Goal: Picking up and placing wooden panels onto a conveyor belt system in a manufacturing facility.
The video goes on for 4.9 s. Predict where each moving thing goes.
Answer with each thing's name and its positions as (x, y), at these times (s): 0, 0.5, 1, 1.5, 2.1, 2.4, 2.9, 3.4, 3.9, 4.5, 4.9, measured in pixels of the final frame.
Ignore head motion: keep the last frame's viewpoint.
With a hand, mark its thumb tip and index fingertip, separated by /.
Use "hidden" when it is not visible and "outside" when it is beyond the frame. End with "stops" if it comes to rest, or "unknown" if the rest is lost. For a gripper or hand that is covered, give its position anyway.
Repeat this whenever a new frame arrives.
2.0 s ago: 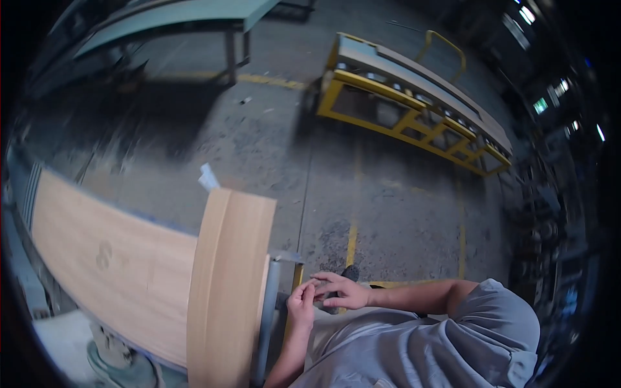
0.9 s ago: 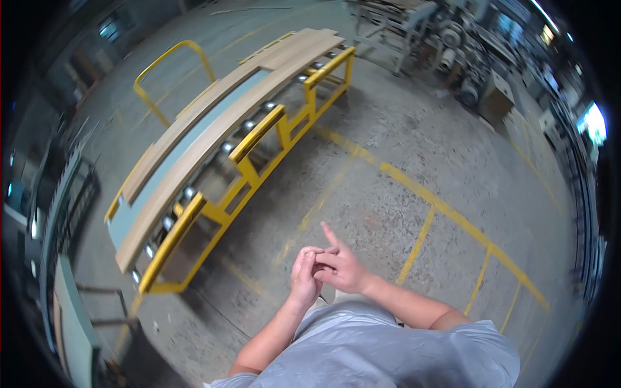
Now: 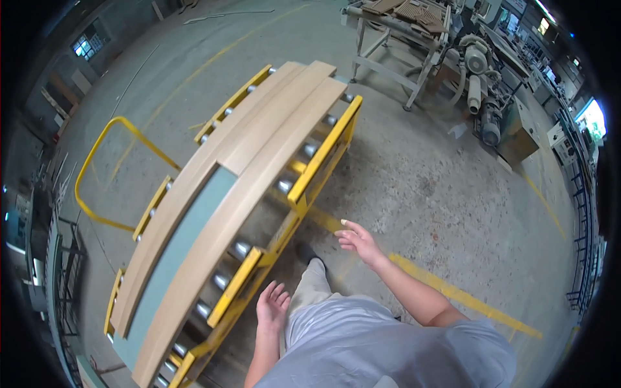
short wooden panel: (275, 113) (275, 113) (287, 106) (287, 105) (282, 79) (302, 101) (347, 189) (391, 359) outside outside hidden
left hand: (267, 289)/(275, 283) (232, 236)/(237, 237) (222, 182)/(213, 198) (220, 174)/(224, 187) (203, 167)/(212, 179) (249, 231)/(264, 253) (401, 336)/(410, 340) (468, 379)/(478, 370) outside unknown
right hand: (345, 234)/(344, 222) (338, 120)/(337, 125) (331, 67)/(337, 69) (327, 59)/(333, 66) (348, 23)/(348, 31) (319, 36)/(322, 43) (264, 67)/(270, 76) (222, 287)/(230, 268) outside outside outside

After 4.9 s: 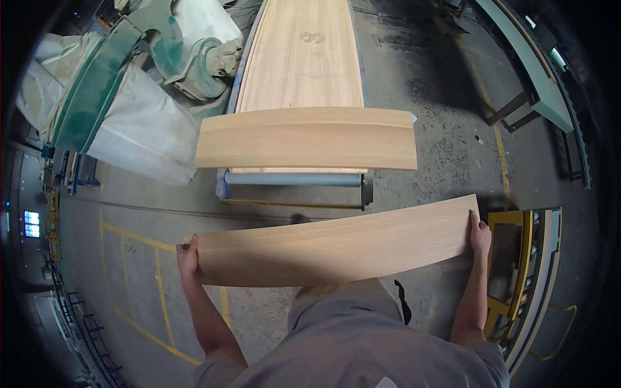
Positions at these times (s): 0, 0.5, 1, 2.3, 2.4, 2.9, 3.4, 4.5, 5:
short wooden panel: (335, 250) (309, 162) (310, 152) (337, 180) stops
long wooden plank: (537, 281) (537, 281) (537, 281) (537, 281) (537, 281) (537, 281) (537, 281) (491, 374) (489, 376)
left hand: (195, 236)/(188, 243) (206, 147)/(197, 157) (215, 140)/(203, 140) (433, 379)/(428, 381) outside outside outside outside outside
right hand: (473, 213)/(475, 226) (423, 142)/(432, 161) (398, 159)/(415, 162) outside outside outside outside outside outside

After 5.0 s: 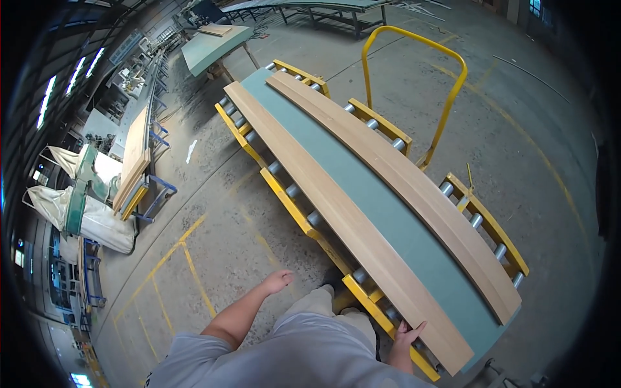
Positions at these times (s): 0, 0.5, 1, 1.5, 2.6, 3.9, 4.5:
long wooden plank: (335, 211) (346, 216) (340, 203) (323, 184) (268, 170) (160, 216) (135, 196)
left hand: (293, 279)/(292, 275) (348, 245)/(344, 245) (345, 223)/(343, 229) (333, 200)/(333, 204) (266, 193)/(285, 194) (167, 233)/(184, 229) (137, 206)/(148, 198)
right hand: (428, 322)/(420, 316) (434, 320)/(425, 317) (437, 321)/(427, 320) (441, 332)/(430, 331) (320, 251)/(336, 255) (176, 305)/(189, 309) (144, 230)/(149, 223)

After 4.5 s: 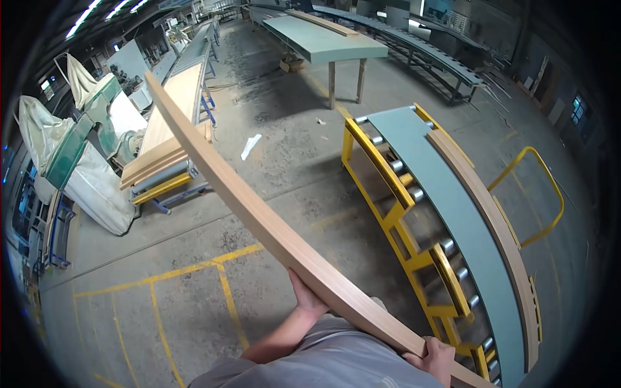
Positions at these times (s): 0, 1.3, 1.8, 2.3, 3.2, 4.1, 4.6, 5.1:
long wooden plank: (296, 254) (222, 89) (218, 66) (210, 54) (193, 56) (184, 62) (179, 67) (168, 78)
left hand: (285, 271)/(318, 260) (210, 103)/(221, 96) (208, 75)/(216, 75) (206, 62)/(203, 65) (195, 56)/(199, 54) (188, 59)/(188, 63) (182, 63)/(183, 67) (172, 73)/(173, 76)
right hand: (406, 355)/(426, 343) (270, 79)/(281, 77) (253, 55)/(261, 54) (232, 43)/(238, 42) (225, 37)/(224, 36) (197, 44)/(195, 45) (185, 51)/(184, 53) (173, 62)/(174, 63)

